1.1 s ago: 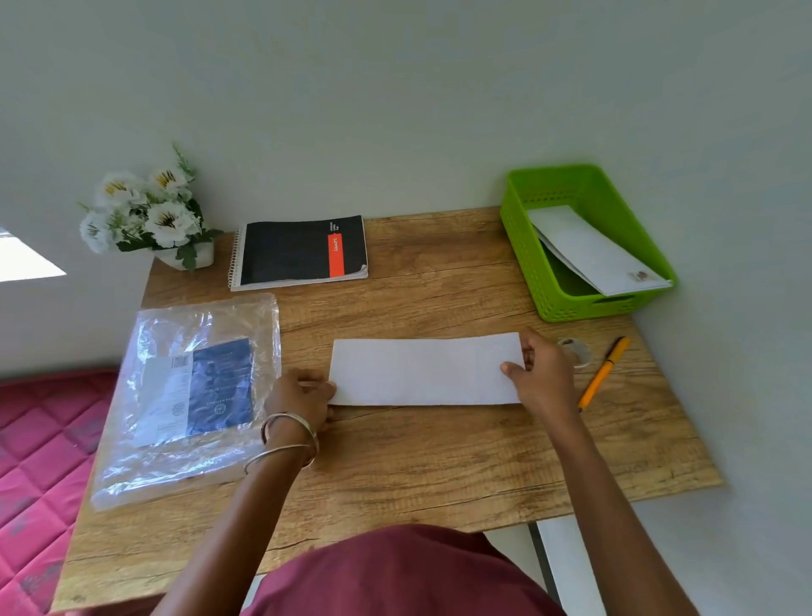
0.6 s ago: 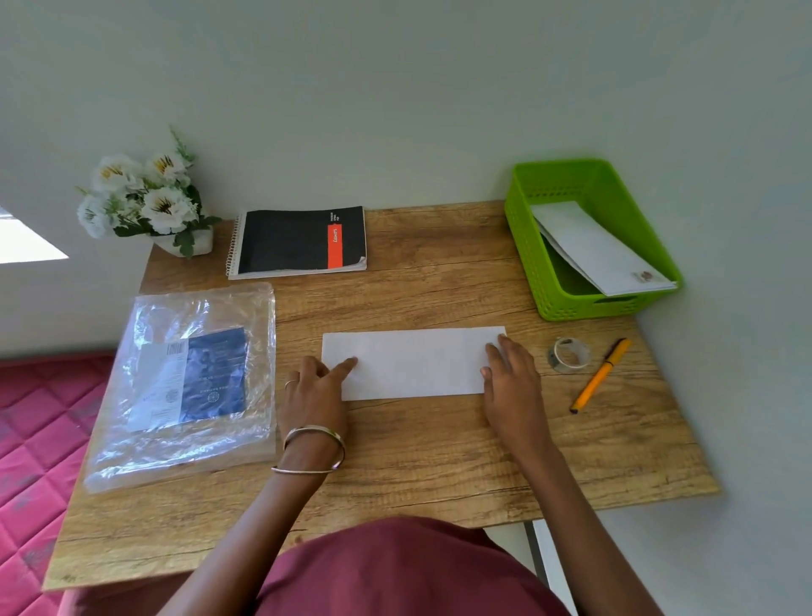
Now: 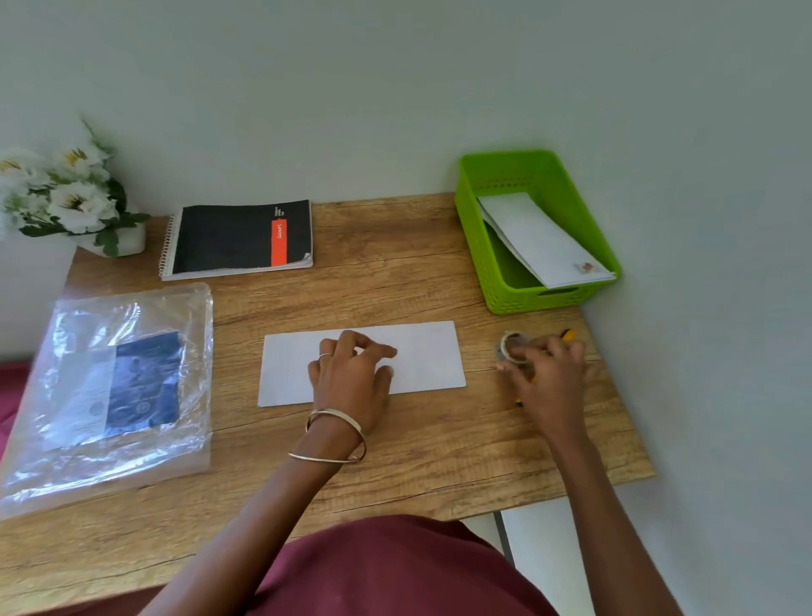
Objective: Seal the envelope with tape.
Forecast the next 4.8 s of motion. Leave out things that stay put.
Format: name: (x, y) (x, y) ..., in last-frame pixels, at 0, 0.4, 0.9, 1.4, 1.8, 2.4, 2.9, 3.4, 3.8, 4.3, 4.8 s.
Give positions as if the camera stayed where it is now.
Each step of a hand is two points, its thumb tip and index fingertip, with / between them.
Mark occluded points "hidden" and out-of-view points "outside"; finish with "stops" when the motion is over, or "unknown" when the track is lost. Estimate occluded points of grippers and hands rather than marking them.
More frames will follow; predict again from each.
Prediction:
small tape roll: (513, 349) (501, 337) (459, 354) (437, 372) (472, 360) (512, 351) stops
small piece of printed tape: hidden hidden hidden hidden (387, 346) (388, 348) (414, 364) (433, 335) (438, 336) stops
left hand: (385, 363)/(390, 344) (441, 347)/(446, 334) (454, 345)/(450, 335) (414, 347)/(412, 354) (376, 335)/(384, 350) (378, 343)/(386, 349) (412, 361)/(410, 368) (420, 334)/(423, 327) (434, 330)/(435, 327) stops
right hand: (498, 367)/(512, 357) (510, 356)/(512, 339) (463, 381)/(457, 365) (443, 391)/(441, 375) (474, 380)/(479, 360) (498, 358)/(510, 347) (413, 349)/(409, 354) (444, 322)/(439, 332) (448, 324)/(448, 322) (442, 324)/(466, 313) (453, 326)/(475, 325)

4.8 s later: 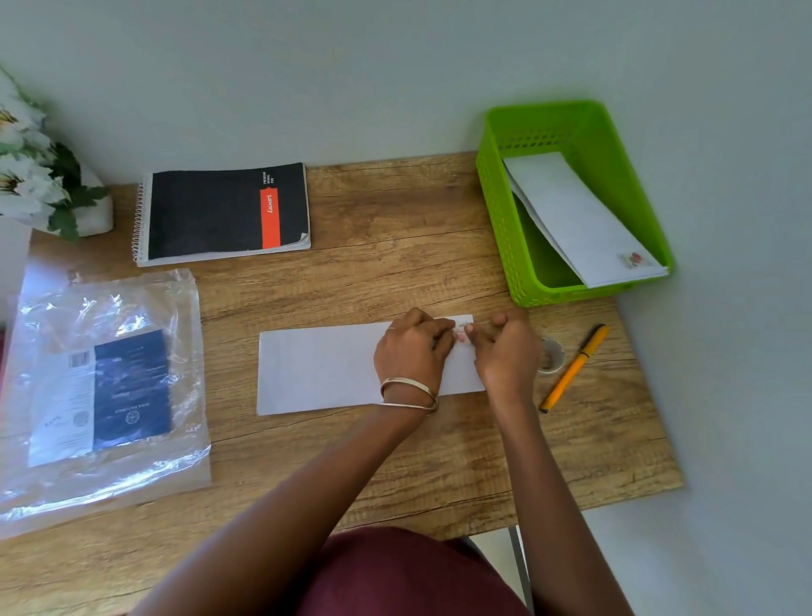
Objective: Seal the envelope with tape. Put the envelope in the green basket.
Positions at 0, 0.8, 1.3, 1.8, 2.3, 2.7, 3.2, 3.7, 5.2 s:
white envelope: (370, 365) (370, 365) (370, 365) (373, 361) (378, 328) (448, 281) (640, 216) (601, 214) (597, 225)
small tape roll: (547, 356) (547, 356) (547, 356) (547, 356) (547, 356) (547, 356) (547, 356) (547, 356) (582, 371)
orange pen: (574, 367) (574, 367) (574, 367) (574, 367) (574, 367) (574, 367) (574, 367) (574, 367) (626, 382)
small piece of printed tape: (461, 334) (459, 334) (461, 335) (462, 338) (484, 335) (604, 300) (726, 286) (662, 248) (647, 265)
left hand: (452, 327)/(451, 322) (446, 336)/(443, 319) (435, 335)/(436, 317) (305, 368)/(251, 343) (255, 290)/(262, 288) (296, 210)/(295, 201) (479, 211)/(484, 207) (475, 265)/(484, 260) (601, 396)/(562, 352)
right hand: (471, 322)/(496, 320) (459, 322)/(481, 318) (452, 354)/(475, 326) (457, 366)/(481, 344) (470, 350)/(493, 331) (598, 318)/(590, 304) (704, 295)/(700, 297) (647, 254)/(688, 256) (625, 415)/(632, 407)

